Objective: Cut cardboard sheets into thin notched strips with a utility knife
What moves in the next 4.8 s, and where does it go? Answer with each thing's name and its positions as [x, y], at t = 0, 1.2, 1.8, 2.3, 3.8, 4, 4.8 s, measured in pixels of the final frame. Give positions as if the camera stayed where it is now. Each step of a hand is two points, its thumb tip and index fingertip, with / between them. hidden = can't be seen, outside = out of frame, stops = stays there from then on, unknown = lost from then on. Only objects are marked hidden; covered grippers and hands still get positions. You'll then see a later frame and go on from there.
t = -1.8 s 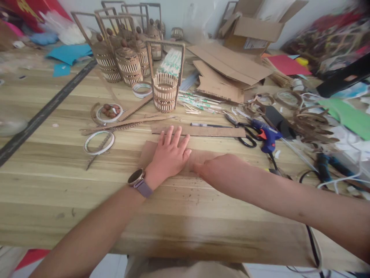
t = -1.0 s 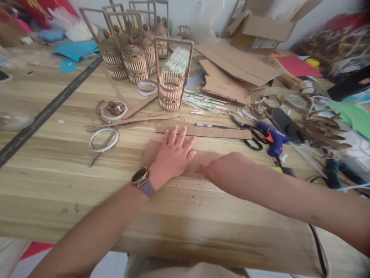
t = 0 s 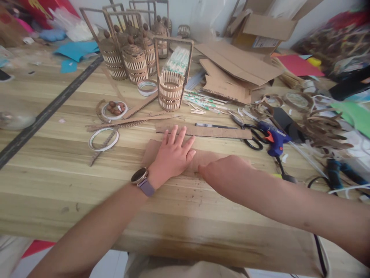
yellow and black utility knife: [280, 177] [295, 180] [285, 183] [287, 181] [318, 189] [321, 189] [342, 194]
left hand: [192, 151]/[193, 137] [194, 152]/[194, 138] [198, 155]/[196, 140] [201, 160]/[199, 142] [200, 160]/[202, 146] stops
right hand: [222, 173]/[209, 177] [235, 175]/[220, 178] [226, 176]/[216, 179] [230, 175]/[215, 177] [257, 177]/[232, 174] [259, 178]/[233, 173] [270, 180]/[240, 171]

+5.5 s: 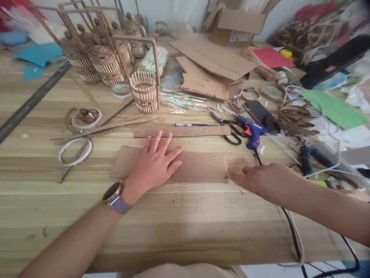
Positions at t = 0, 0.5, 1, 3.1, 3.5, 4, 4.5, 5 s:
yellow and black utility knife: [318, 184] hidden hidden [253, 176] [289, 182] [307, 181] hidden hidden
left hand: [179, 161]/[182, 147] [179, 161]/[182, 147] [176, 157]/[175, 140] [176, 159]/[177, 149] unknown
right hand: [252, 177]/[237, 178] [254, 182]/[250, 180] [204, 177]/[201, 178] [205, 176]/[192, 175] [235, 175]/[215, 174] [249, 175]/[227, 173] [245, 176]/[251, 180] [187, 173]/[186, 175]

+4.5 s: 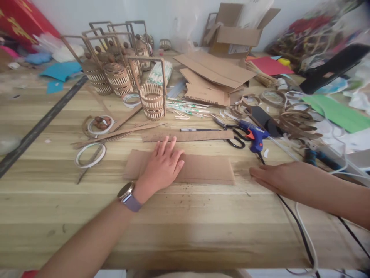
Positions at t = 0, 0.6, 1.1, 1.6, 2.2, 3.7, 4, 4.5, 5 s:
wide rectangular cardboard piece: [180, 168] [180, 165] [180, 165] [182, 165] [178, 167] [192, 166] [192, 166] [191, 166] [188, 165]
yellow and black utility knife: hidden hidden [248, 172] [277, 177] [318, 184] hidden hidden [234, 163] [233, 164]
left hand: [181, 160]/[181, 152] [176, 156]/[177, 155] [177, 156]/[177, 156] [177, 156]/[176, 156] [176, 156]/[177, 156] [170, 158]/[170, 143] [170, 157]/[170, 141] [171, 158]/[171, 142] [173, 159]/[176, 145]
right hand: [251, 178]/[257, 183] [194, 175]/[192, 177] [200, 175]/[190, 177] unknown

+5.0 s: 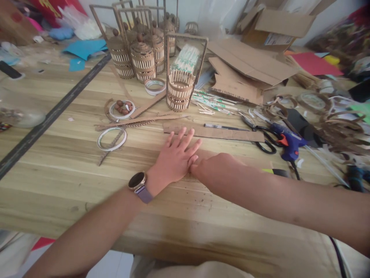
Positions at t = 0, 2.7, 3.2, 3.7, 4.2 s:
yellow and black utility knife: [271, 171] hidden [275, 175] [320, 188] hidden
left hand: [195, 155]/[198, 140] [194, 154]/[200, 145] [194, 155]/[199, 147] [195, 155]/[200, 147] [202, 182]/[200, 149]
right hand: [209, 173]/[195, 168] [211, 172]/[199, 172] [214, 168]/[202, 168] [246, 178]/[228, 178] [273, 186]/[254, 183]

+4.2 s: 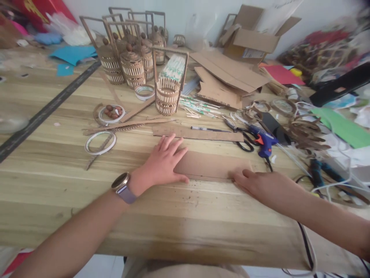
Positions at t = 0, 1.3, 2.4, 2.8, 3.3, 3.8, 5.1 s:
wide rectangular cardboard piece: [202, 165] [173, 140] [174, 170] stops
yellow and black utility knife: hidden [293, 203] [200, 162] [196, 159] [200, 161] hidden hidden
left hand: [190, 180]/[187, 150] [166, 151]/[163, 154] [190, 148]/[189, 134] [191, 151]/[188, 134] [191, 151]/[188, 135] [191, 151]/[188, 135] [199, 159]/[191, 138]
right hand: [251, 180]/[236, 179] [243, 167]/[245, 170] [208, 164]/[211, 167] [205, 163]/[205, 166] [222, 163]/[213, 167] [217, 164]/[216, 168] [227, 165]/[216, 167]

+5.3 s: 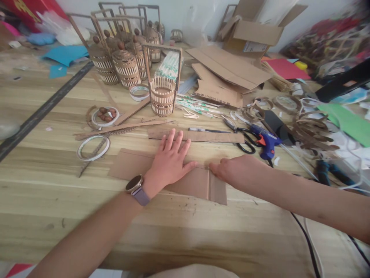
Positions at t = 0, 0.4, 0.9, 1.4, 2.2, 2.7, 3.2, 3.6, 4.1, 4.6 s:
wide rectangular cardboard piece: [169, 175] [167, 175] [167, 173] [169, 174] [167, 175] [168, 174] [169, 175] [169, 175] [168, 175] [188, 176]
yellow and black utility knife: hidden hidden hidden hidden hidden hidden [178, 162] [187, 163] [201, 165] [215, 167]
left hand: [196, 163]/[188, 140] [196, 163]/[188, 140] [190, 156]/[187, 139] [187, 154]/[186, 138] [187, 154]/[185, 139] [183, 147]/[183, 135] [171, 136]/[175, 130] [171, 137]/[174, 130] [173, 136]/[176, 130] [162, 147]/[160, 133]
right hand: [229, 170]/[219, 173] [250, 172]/[235, 175] [225, 171]/[230, 174] [202, 166]/[196, 166] [244, 172]/[230, 174] [213, 170]/[216, 171] [188, 163]/[187, 166] [226, 170]/[217, 172] [218, 191]/[213, 166] [219, 178]/[217, 169]

